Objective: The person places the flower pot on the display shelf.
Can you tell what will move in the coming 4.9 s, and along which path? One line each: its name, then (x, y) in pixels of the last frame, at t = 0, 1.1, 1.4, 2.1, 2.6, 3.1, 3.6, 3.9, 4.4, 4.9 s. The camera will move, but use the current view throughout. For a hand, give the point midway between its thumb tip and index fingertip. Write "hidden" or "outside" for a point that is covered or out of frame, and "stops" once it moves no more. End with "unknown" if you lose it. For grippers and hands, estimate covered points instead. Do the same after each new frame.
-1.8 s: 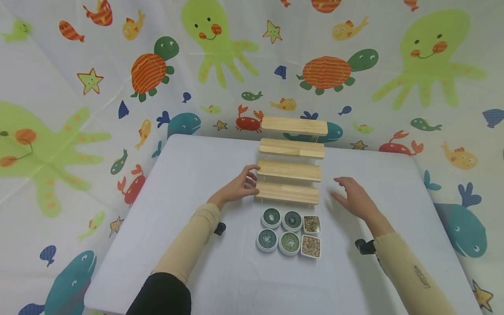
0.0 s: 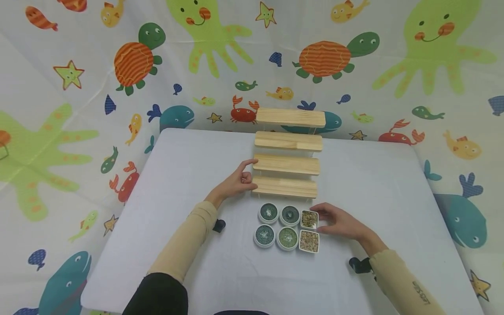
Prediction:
square white flower pot with pebbles: (310, 220) (313, 203) (313, 199) (314, 181) (310, 160) (308, 147) (303, 136) (300, 130) (294, 122) (288, 117)
right hand: (309, 221) (312, 206) (313, 201) (314, 183) (311, 161) (310, 148) (304, 135) (301, 130) (294, 121) (289, 115)

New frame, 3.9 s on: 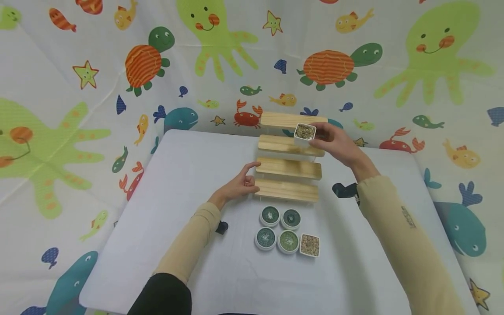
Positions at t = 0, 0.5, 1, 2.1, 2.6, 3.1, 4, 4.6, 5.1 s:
square white flower pot with pebbles: (304, 135) (298, 126) (293, 121) (284, 115) stops
right hand: (305, 134) (298, 126) (293, 119) (285, 112) (283, 112) (283, 112) (289, 110) (297, 114) (303, 124)

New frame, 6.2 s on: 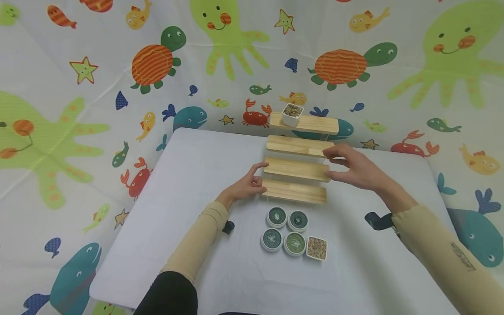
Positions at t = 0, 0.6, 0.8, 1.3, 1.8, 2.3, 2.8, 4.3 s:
right hand: (321, 165) (321, 187) (321, 193) (321, 208) (319, 224) (318, 236) (317, 243) (314, 250)

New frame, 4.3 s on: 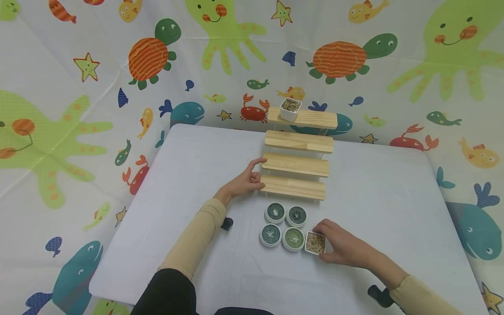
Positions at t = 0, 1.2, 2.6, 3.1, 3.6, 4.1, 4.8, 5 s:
square white flower pot with pebbles: (315, 243) (318, 228) (329, 179) (330, 167) (331, 154) (332, 141) (333, 132) (332, 130)
right hand: (313, 246) (316, 230) (328, 181) (329, 168) (330, 154) (330, 142) (331, 130) (331, 127)

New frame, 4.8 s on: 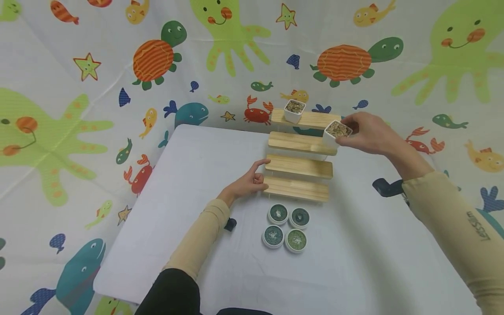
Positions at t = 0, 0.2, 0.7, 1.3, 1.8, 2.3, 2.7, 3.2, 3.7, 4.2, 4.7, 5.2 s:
square white flower pot with pebbles: (337, 134) (336, 132) (333, 123) (326, 117) stops
right hand: (335, 132) (335, 129) (331, 122) (325, 116) (323, 112) (323, 110) (323, 108) (319, 107) (312, 118) (307, 140) (308, 160) (308, 183)

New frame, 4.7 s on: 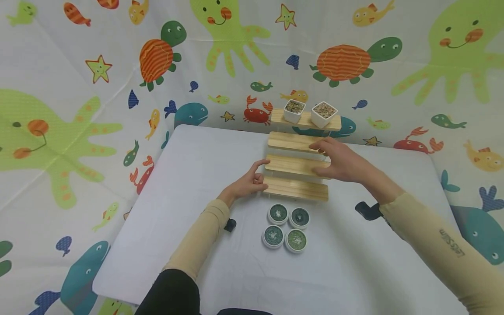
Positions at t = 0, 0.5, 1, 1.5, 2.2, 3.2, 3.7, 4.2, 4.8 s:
right hand: (308, 159) (308, 182) (305, 197) (303, 207) (300, 215) (296, 218) stops

